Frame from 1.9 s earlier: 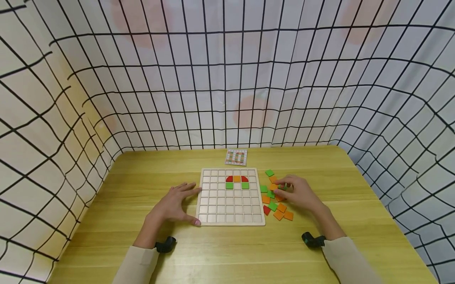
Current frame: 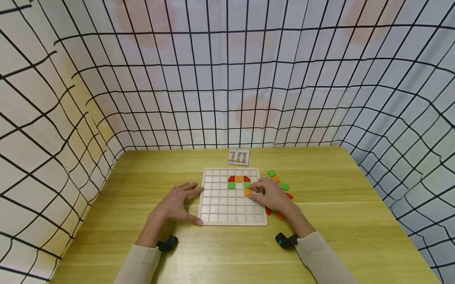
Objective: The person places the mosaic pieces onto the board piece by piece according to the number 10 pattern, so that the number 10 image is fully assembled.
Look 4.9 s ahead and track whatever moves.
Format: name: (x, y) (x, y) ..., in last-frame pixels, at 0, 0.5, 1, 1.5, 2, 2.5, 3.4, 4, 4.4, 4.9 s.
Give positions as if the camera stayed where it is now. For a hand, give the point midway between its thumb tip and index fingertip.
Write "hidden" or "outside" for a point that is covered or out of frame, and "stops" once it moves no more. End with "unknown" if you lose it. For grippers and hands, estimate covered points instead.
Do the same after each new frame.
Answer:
orange square tile: (277, 179) (276, 179) (275, 179) (282, 179) (284, 178) (286, 178) (279, 178) (258, 182) (243, 187) (233, 191)
right hand: (251, 192) (262, 186) (277, 181) (286, 179) (288, 177) (289, 178) (282, 179) (261, 183) (245, 187) (236, 191)

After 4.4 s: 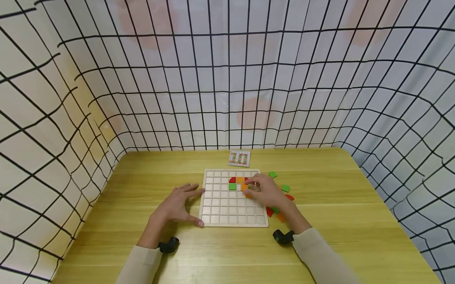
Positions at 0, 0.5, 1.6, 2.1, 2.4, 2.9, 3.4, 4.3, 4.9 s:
orange square tile: (245, 188) (234, 193) stops
right hand: (247, 188) (237, 193) (239, 190) (260, 185) (275, 185) (289, 187) (296, 187) (295, 188) (286, 189)

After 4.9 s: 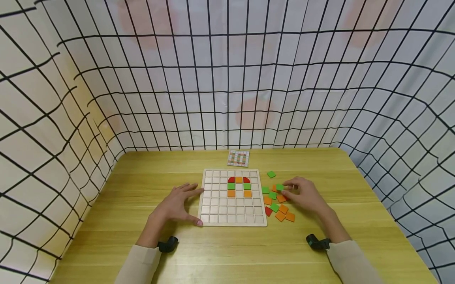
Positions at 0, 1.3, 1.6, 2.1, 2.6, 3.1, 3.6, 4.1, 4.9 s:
green square tile: (279, 187) (250, 201) stops
right hand: (285, 189) (255, 202) (254, 202) (253, 201) (262, 189) (271, 177) (278, 178) (276, 177) (275, 181)

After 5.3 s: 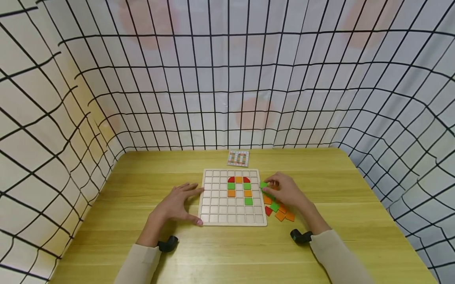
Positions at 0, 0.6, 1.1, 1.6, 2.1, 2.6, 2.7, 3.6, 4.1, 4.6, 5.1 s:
green square tile: (264, 185) (246, 194) (234, 199) stops
right hand: (266, 186) (248, 195) (237, 200) (235, 202) (235, 200) (252, 194) (258, 194) (292, 196) (298, 195) (296, 197) (293, 199)

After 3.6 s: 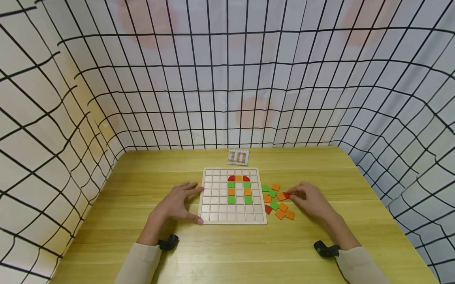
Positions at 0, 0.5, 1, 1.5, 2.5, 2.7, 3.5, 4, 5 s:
red quarter-circle tile: (287, 195) (293, 195) (292, 197) (291, 197) (284, 196) (276, 197) (252, 206) stops
right hand: (292, 195) (298, 194) (296, 195) (293, 197) (286, 197) (280, 198) (255, 206) (253, 206) (270, 193)

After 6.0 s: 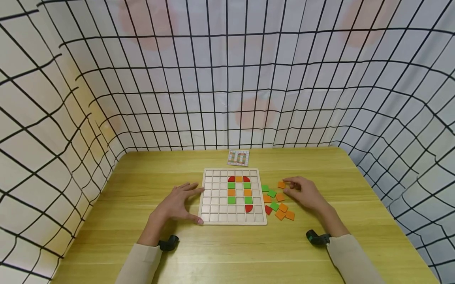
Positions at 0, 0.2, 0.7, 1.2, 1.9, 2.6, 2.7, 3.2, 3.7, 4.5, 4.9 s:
orange square tile: (282, 185) (282, 185) (282, 185) (277, 186) (258, 195) (243, 205) (242, 207) stops
right hand: (286, 185) (285, 186) (285, 187) (280, 187) (260, 196) (247, 206) (246, 207) (244, 209) (245, 207) (268, 202) (272, 208)

